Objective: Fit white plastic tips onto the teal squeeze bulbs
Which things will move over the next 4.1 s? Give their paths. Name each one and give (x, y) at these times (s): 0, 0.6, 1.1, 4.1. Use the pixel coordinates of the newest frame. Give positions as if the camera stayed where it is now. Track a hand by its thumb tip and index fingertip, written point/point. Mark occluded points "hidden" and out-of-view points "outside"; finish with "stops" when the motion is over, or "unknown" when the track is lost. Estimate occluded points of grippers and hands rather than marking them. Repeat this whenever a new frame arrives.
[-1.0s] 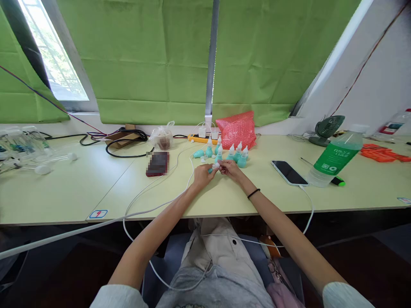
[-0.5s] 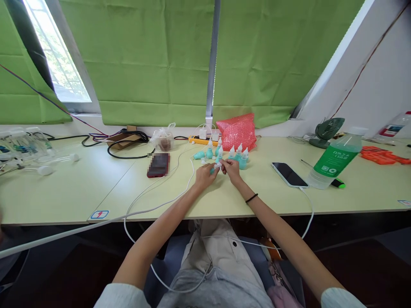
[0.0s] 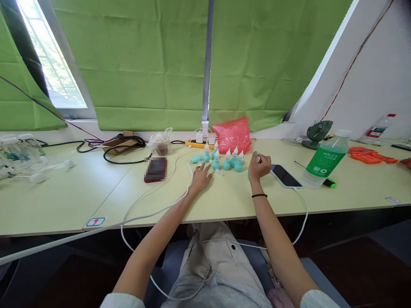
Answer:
right hand: (257, 154)/(255, 155) (252, 155)/(258, 153) (213, 172)/(213, 170) (214, 167)/(211, 168)

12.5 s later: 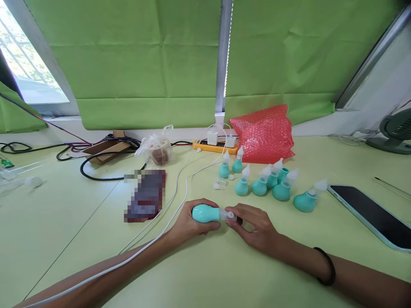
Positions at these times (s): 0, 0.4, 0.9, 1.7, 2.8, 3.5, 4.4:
teal squeeze bulb: (205, 214) (206, 216) (208, 219) (209, 226) (196, 217) (201, 225) (203, 228)
clear plastic connector: (225, 215) (225, 218) (227, 221) (223, 219) (208, 207) (215, 217) (215, 220)
white plastic tip: (217, 186) (217, 186) (217, 186) (217, 186) (220, 192) (224, 214) (224, 217)
left hand: (223, 226)/(218, 210) (222, 228)/(219, 214) (224, 229)/(220, 216) (222, 229)/(221, 221) (210, 214)/(212, 209) (218, 224)/(220, 219) (217, 228)/(222, 220)
right hand: (229, 222)/(225, 213) (230, 226)/(224, 224) (226, 225)/(238, 238) (221, 210)/(219, 209) (225, 196)/(221, 193) (230, 218)/(231, 224) (230, 224)/(226, 224)

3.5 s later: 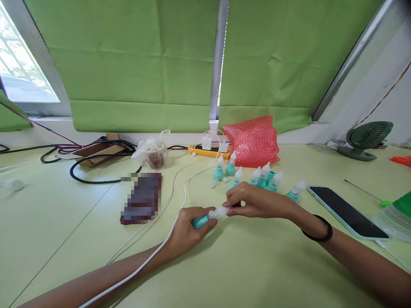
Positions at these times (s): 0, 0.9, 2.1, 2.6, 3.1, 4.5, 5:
teal squeeze bulb: (200, 222) (202, 225) (197, 217) (199, 208) (201, 179) stops
clear plastic connector: (213, 215) (212, 218) (208, 209) (206, 198) (201, 170) stops
white plastic tip: (221, 211) (220, 214) (215, 205) (210, 193) (201, 165) stops
clear plastic connector: (215, 184) (215, 184) (215, 184) (215, 184) (215, 184) (209, 210) (213, 210)
left hand: (216, 219)/(218, 216) (216, 223)/(219, 216) (213, 214)/(216, 207) (206, 207)/(210, 196) (197, 203)/(197, 200) (209, 209)/(206, 217) (213, 224)/(226, 221)
right hand: (227, 213)/(228, 218) (227, 218)/(223, 219) (219, 206)/(217, 210) (211, 188)/(220, 199) (202, 159)/(207, 166) (218, 182)/(214, 184) unknown

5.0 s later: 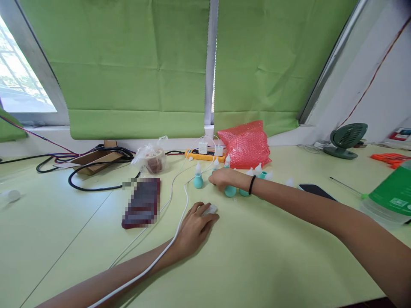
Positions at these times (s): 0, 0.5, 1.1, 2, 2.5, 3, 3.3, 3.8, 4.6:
teal squeeze bulb: (263, 177) (263, 177) (263, 177) (263, 177) (263, 177) (264, 173) (298, 141) (237, 218) (239, 224)
clear plastic connector: (211, 210) (207, 213) (202, 207) (210, 217) (215, 219) (212, 206) (211, 207) (220, 218) (225, 225)
left hand: (211, 222)/(223, 219) (210, 216)/(212, 206) (205, 210)/(205, 205) (214, 220)/(213, 216) (213, 223)/(219, 216) (210, 214)/(209, 208) (210, 213)/(211, 205) (217, 224)/(222, 217) (223, 229)/(227, 229)

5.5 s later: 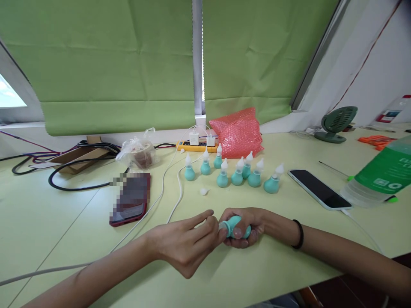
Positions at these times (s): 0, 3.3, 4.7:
teal squeeze bulb: (236, 228) (218, 205) (234, 224)
clear plastic connector: (222, 228) (220, 194) (218, 200)
left hand: (211, 247)/(225, 236) (195, 280)/(197, 277) (207, 193)/(214, 192)
right hand: (236, 240)/(228, 244) (230, 188)/(226, 187) (234, 210)/(215, 212)

